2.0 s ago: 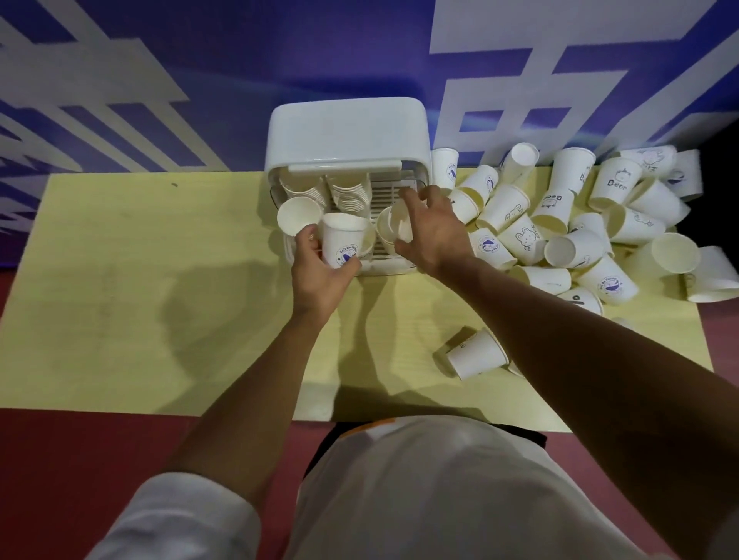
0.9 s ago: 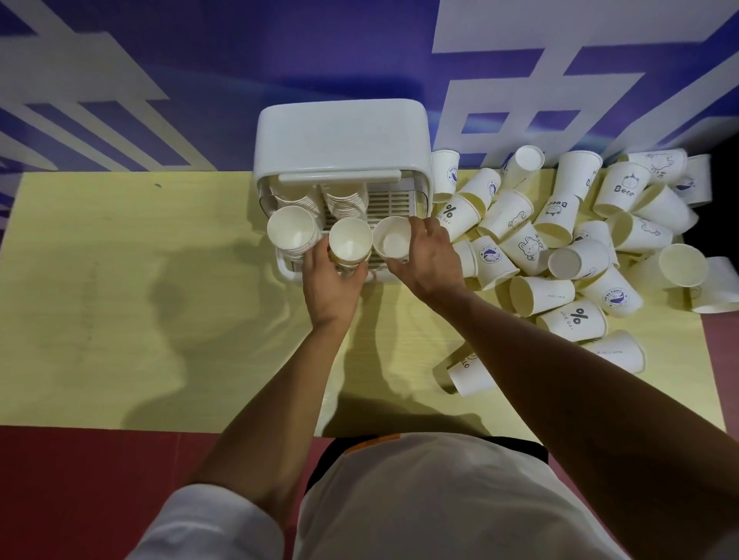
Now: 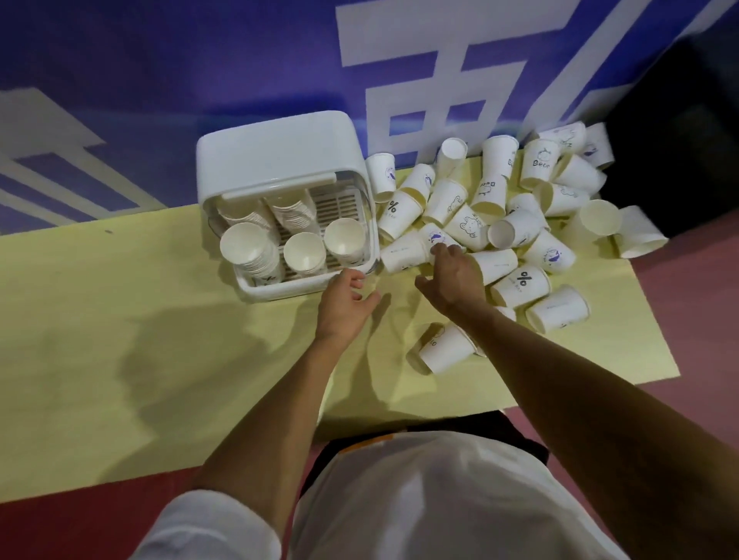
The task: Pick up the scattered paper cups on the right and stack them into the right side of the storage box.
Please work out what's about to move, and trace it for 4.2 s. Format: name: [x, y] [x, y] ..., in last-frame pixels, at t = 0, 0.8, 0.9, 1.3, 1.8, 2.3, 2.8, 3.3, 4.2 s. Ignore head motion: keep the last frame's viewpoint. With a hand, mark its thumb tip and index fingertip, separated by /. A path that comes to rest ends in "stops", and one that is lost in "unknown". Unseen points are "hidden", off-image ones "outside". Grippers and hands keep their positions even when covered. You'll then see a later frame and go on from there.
white paper cup with small print: [446, 349] [456, 347] [453, 346] [432, 322] [347, 250] [296, 241] [301, 247] stops
white paper cup with blue logo: [501, 316] [502, 332] [500, 331] [476, 315] [405, 234] [355, 229] [348, 233] [341, 235] [342, 239]
left hand: [381, 292]/[365, 280] [472, 369]/[446, 321] [462, 366]/[443, 321] [445, 337]/[425, 303] [369, 271]/[329, 245] [321, 253]/[278, 237] [322, 258]/[289, 251] [308, 288]/[278, 271] [425, 288]/[411, 263]
right hand: [419, 278]/[436, 255] [495, 325]/[522, 315] [492, 327]/[518, 320] [466, 309]/[490, 304] [395, 254]/[421, 229] [345, 236]/[377, 206] [342, 253]/[354, 204] [335, 255]/[347, 212] [454, 269]/[468, 243]

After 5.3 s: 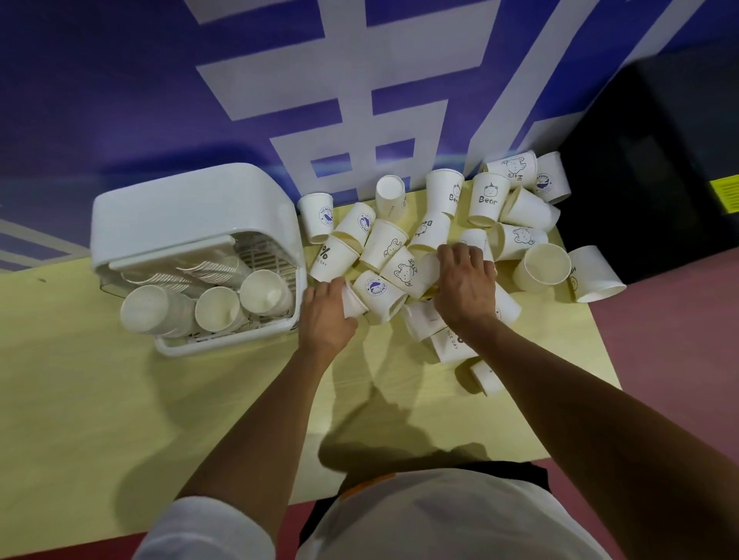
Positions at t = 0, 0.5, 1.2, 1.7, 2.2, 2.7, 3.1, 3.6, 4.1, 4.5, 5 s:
white paper cup with faint lettering: [350, 301] [332, 311] [191, 311] [196, 300] [214, 311] stops
white printed paper cup: [436, 271] [401, 272] [273, 282] [255, 283] [252, 281] [262, 291] stops
white paper cup with blue logo: [379, 294] [379, 294] [379, 294] [379, 294] [379, 294] [379, 294] [379, 294] [379, 294] [381, 312] [371, 322] [326, 316]
white paper cup with faint lettering: [423, 319] [423, 319] [423, 319] [423, 319] [423, 319] [423, 319] [423, 319] [423, 319] [413, 322] [402, 319] [366, 291]
left hand: [350, 319]/[340, 282] [343, 326]/[314, 286] [214, 327]/[159, 307] [217, 315]/[165, 293] [226, 329]/[183, 304] [230, 335]/[193, 314] [310, 328]/[295, 305] [353, 339]/[364, 290] [360, 329]/[381, 292] [364, 342]/[359, 308] [325, 339]/[305, 308]
right hand: [453, 289]/[448, 260] [396, 297]/[399, 250] [268, 311]/[296, 291] [252, 314]/[268, 267] [241, 305]/[258, 265] [273, 309]/[289, 274] [369, 317]/[382, 288] [433, 347]/[422, 304] [432, 344]/[416, 311] [413, 341]/[407, 303] [367, 314]/[380, 276]

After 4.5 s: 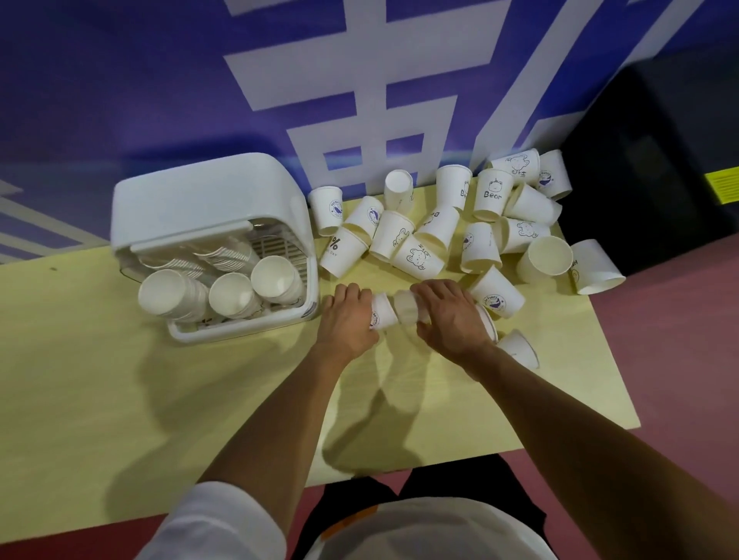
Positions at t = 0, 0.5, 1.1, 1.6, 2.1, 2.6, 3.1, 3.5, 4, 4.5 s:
white paper cup with blue logo: [380, 311] [338, 301] [200, 284] [211, 288] [221, 292] [232, 297] stops
white paper cup with faint lettering: [411, 306] [376, 278] [257, 265] [252, 271] [267, 273] [276, 280] stops
left hand: [373, 330]/[368, 297] [337, 323]/[318, 293] [225, 303]/[172, 283] [231, 305]/[188, 290] [236, 303]/[193, 282] [240, 309]/[210, 292] [241, 320]/[211, 301] [297, 337]/[262, 320] [426, 322]/[401, 294] [477, 342]/[453, 305]
right hand: [421, 328]/[416, 291] [379, 300]/[391, 263] [258, 284]/[277, 245] [246, 290]/[268, 251] [260, 295]/[283, 256] [269, 294]/[284, 265] [283, 300]/[304, 271] [356, 303]/[370, 273] [488, 293]/[504, 275] [496, 293]/[511, 274]

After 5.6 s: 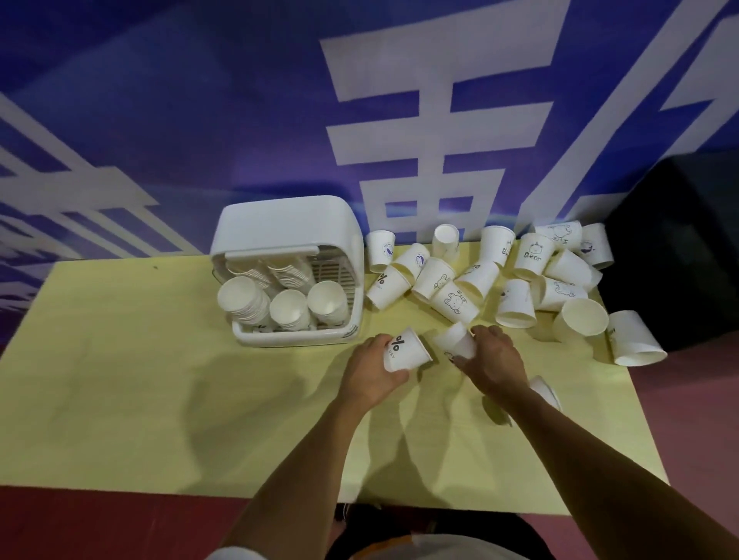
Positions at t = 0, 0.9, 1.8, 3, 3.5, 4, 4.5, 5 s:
white paper cup with percent sign: [405, 351] [274, 293] [284, 301] stops
white paper cup with blue logo: [455, 342] [319, 280] [327, 297] stops
white paper cup with lettering and logo: [543, 395] [543, 395] [543, 395] [543, 395] [543, 395] [543, 395] [540, 404] [536, 367]
left hand: [409, 374]/[393, 341] [293, 310]/[262, 294] [297, 321]/[268, 296] [312, 324]/[294, 312] [405, 335]/[391, 315] [521, 389]/[508, 356] [552, 421]/[542, 375] [552, 380]/[533, 346]
right hand: [455, 360]/[473, 341] [318, 302]/[329, 269] [320, 314]/[338, 282] [361, 326]/[375, 300] [447, 338]/[465, 316] [550, 362]/[572, 344] [576, 356]/[602, 345] [560, 331]/[602, 324]

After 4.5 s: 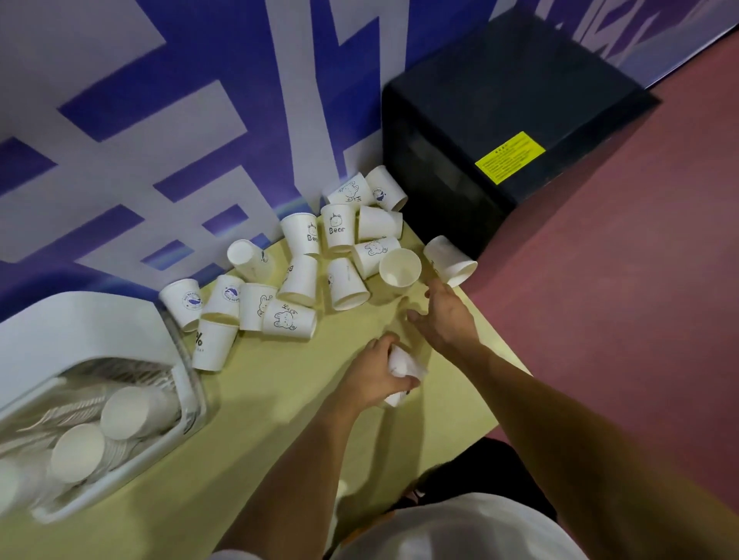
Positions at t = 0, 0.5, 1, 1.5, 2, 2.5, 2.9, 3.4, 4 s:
white paper cup with lettering and logo: [402, 373] [384, 342] [354, 342] [249, 396] [40, 460] [36, 459] [69, 459] [76, 455] [76, 455]
cream-white paper cup: [398, 271] [400, 272] [382, 275] [269, 312] [109, 387] [98, 414] [124, 413] [132, 414] [132, 414]
left hand: [419, 381]/[397, 339] [401, 345]/[378, 316] [371, 341]/[345, 314] [263, 390]/[232, 367] [64, 453]/outside [69, 460]/[1, 464] [81, 466]/[17, 463] [96, 459]/[63, 451] [189, 405]/[160, 397]
right hand: [409, 311]/[426, 285] [390, 292]/[420, 263] [371, 297]/[398, 270] [262, 341]/[284, 302] [100, 429]/[113, 374] [74, 455]/[85, 393] [109, 446]/[115, 391] [140, 438]/[155, 386] [239, 385]/[248, 339]

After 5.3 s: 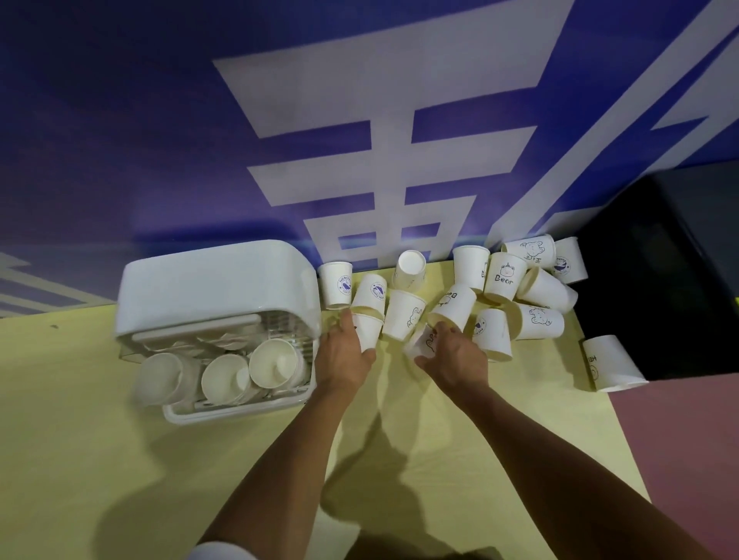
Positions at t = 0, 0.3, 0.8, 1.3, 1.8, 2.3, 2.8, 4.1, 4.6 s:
white paper cup with percent sign: [365, 330] [366, 341] [306, 364] [204, 377] [206, 372] [221, 379] stops
white paper cup with bear drawing: [424, 343] [417, 340] [360, 331] [260, 353] [257, 360] [268, 361] [277, 362] stops
left hand: [371, 350]/[346, 312] [373, 363]/[347, 323] [326, 395]/[273, 337] [227, 406]/[161, 368] [225, 402]/[166, 366] [237, 398]/[192, 369] [228, 404]/[196, 374] [379, 346]/[361, 322] [377, 308]/[342, 292]
right hand: [418, 353]/[436, 330] [414, 357]/[436, 333] [348, 358]/[377, 323] [251, 390]/[272, 337] [236, 395]/[260, 347] [254, 397]/[270, 345] [268, 388]/[284, 348] [398, 341]/[422, 321] [392, 312]/[423, 295]

